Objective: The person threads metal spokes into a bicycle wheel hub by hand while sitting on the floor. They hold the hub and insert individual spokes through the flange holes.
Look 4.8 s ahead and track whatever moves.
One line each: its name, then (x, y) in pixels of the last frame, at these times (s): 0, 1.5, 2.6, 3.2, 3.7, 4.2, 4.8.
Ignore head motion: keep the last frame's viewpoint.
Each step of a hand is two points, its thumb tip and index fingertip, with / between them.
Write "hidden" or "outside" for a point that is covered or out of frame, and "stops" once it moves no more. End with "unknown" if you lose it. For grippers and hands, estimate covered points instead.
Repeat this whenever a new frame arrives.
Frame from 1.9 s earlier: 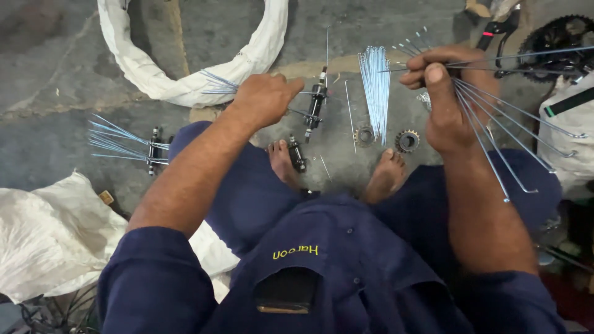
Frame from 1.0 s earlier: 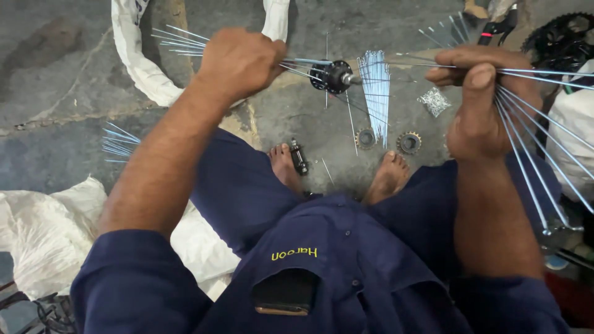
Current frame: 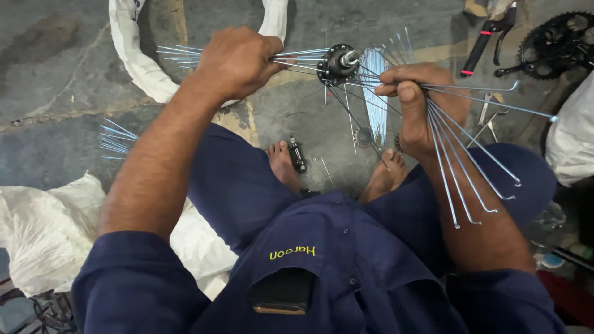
black wheel hub with spokes: (338, 65) (321, 96) (312, 84) stops
bunch of metal spokes: (438, 116) (439, 100) (413, 105) (383, 119) (421, 68) (424, 69) (401, 84)
left hand: (285, 68)/(273, 57) (304, 103)/(279, 82) (283, 63)/(255, 64) (280, 60)/(254, 63) (275, 59)/(248, 63) stops
right hand: (402, 85)/(394, 75) (415, 52)/(412, 42) (376, 85)/(373, 80) (339, 84)/(339, 80) (386, 56)/(384, 48) (409, 56)/(403, 49) (373, 64)/(371, 61)

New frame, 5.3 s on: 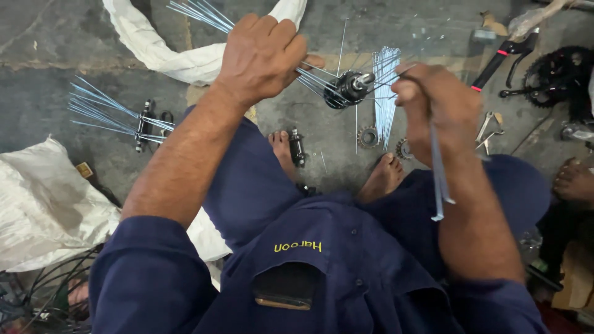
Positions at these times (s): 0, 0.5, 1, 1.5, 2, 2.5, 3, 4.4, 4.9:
black wheel hub with spokes: (346, 89) (350, 88) (347, 93) (347, 98) (347, 99) (347, 100) (351, 99) (344, 112) (345, 112)
bunch of metal spokes: (433, 130) (466, 114) (443, 129) (439, 135) (435, 139) (426, 143) (431, 142) (420, 166) (501, 155)
left hand: (315, 60)/(284, 57) (319, 56)/(284, 57) (318, 62)/(285, 57) (321, 67)/(285, 60) (322, 68)/(288, 60) (320, 69)/(287, 61) (322, 69)/(286, 59) (325, 78)/(288, 65) (323, 80)/(291, 67)
right hand: (403, 76)/(402, 69) (446, 77)/(431, 72) (416, 92)/(401, 86) (409, 98)/(397, 95) (406, 107)/(394, 102) (392, 107)/(384, 101) (386, 112)/(390, 97) (376, 150)/(387, 104) (475, 140)/(436, 107)

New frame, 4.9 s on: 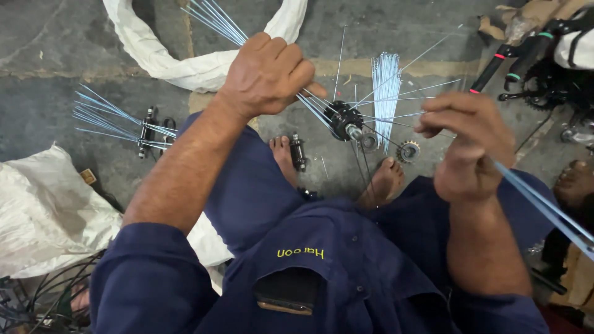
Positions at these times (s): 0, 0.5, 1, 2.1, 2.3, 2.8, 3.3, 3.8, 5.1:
black wheel hub with spokes: (343, 121) (344, 121) (344, 103) (345, 91) stops
bunch of metal spokes: (497, 165) (469, 158) (492, 135) (453, 123) (454, 122) (450, 119) (445, 97) (438, 103) (469, 109)
left hand: (321, 89)/(290, 77) (325, 91)/(290, 77) (315, 74)/(286, 65) (314, 66)/(282, 59) stops
right hand: (470, 151)/(432, 116) (421, 141)/(404, 121) (485, 133)/(474, 106) (407, 108)/(400, 97) (409, 107)/(401, 95) (401, 104)/(392, 100) (391, 94)/(381, 80) (410, 92)/(398, 96) (440, 94)/(416, 82)

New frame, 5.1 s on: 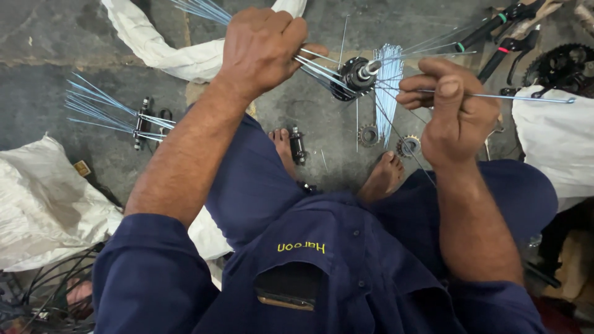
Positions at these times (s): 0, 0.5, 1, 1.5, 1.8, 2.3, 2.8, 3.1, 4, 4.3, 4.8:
black wheel hub with spokes: (354, 78) (353, 84) (346, 73) (338, 71) (340, 74) (335, 91) (335, 105) (330, 107) (335, 102) (336, 99) (339, 97)
small bunch of metal spokes: hidden hidden hidden hidden hidden (532, 63) (512, 39) (498, 57) (447, 54) (399, 63) (483, 86)
left hand: (320, 51)/(289, 42) (320, 57)/(288, 47) (313, 40)/(284, 32) (302, 40)/(270, 38) (305, 39)/(270, 37) (317, 48)/(279, 36) (324, 62)/(297, 33) (320, 61)/(291, 32) (319, 58)/(292, 34) (319, 57)/(290, 35) (318, 56)/(287, 34)
right hand: (450, 79)/(424, 69) (523, 29)/(494, 26) (420, 93)/(422, 92) (395, 108)/(401, 100) (400, 111)/(405, 105) (454, 101)/(450, 96) (526, 39)/(511, 33) (465, 63)/(445, 56) (389, 79)/(400, 70) (371, 81)/(370, 68) (449, 74)/(457, 59)

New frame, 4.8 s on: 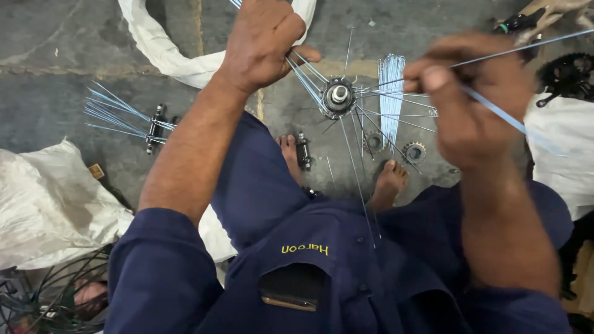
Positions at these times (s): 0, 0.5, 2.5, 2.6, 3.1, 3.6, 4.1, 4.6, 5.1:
black wheel hub with spokes: (338, 97) (340, 98) (411, 73) (400, 57) (368, 5) (368, 64) (359, 69) (325, 54) (326, 63)
small bunch of metal spokes: (469, 79) (418, 76) hidden hidden hidden (546, 10) (549, 31) (553, 60) (473, 28)
left hand: (317, 58)/(288, 39) (318, 59)/(288, 41) outside unknown
right hand: (436, 69)/(443, 54) (378, 77)/(376, 63) (487, 37)/(396, 18) (493, 46)/(369, 43) (395, 81)/(405, 72) (480, 69)/(485, 67) (424, 102)/(445, 54) (531, 52)/(524, 40) (449, 24)/(435, 12)

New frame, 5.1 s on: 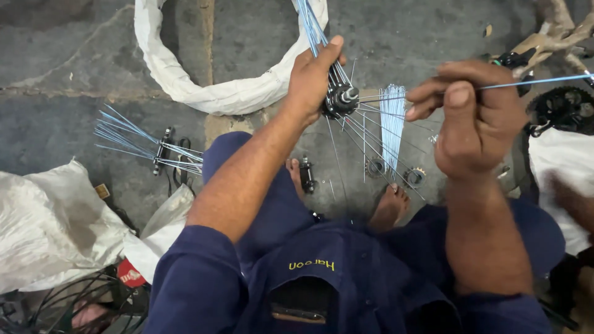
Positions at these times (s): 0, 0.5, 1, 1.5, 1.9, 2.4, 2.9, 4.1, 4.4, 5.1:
black wheel hub with spokes: (340, 99) (341, 92) (341, 94) (325, 67) (328, 66) (309, 60) (315, 69) (332, 92) (333, 91) (331, 86)
small bunch of metal spokes: (483, 88) (455, 78) (374, 64) hidden hidden hidden hidden hidden hidden hidden
small bunch of metal spokes: hidden hidden hidden hidden hidden hidden (512, 60) (410, 67) (383, 79) (397, 88)
left hand: (337, 40)/(339, 60) (333, 33)/(337, 54) (332, 32)/(337, 51) (312, 20)/(310, 30) (297, 10)/(309, 26) (261, 4)/(282, 21) (273, 14)/(291, 29) (309, 33)/(320, 48) (309, 35)/(320, 48) (308, 33)/(317, 45)
right hand: (462, 84)/(449, 72) (428, 72)/(421, 73) (377, 75)/(388, 53) (400, 106)/(404, 107) (391, 129)/(398, 124) (398, 129)/(407, 122) (505, 57)/(506, 66) (394, 69)/(400, 68) (365, 84)/(360, 76) (372, 79)/(375, 77)

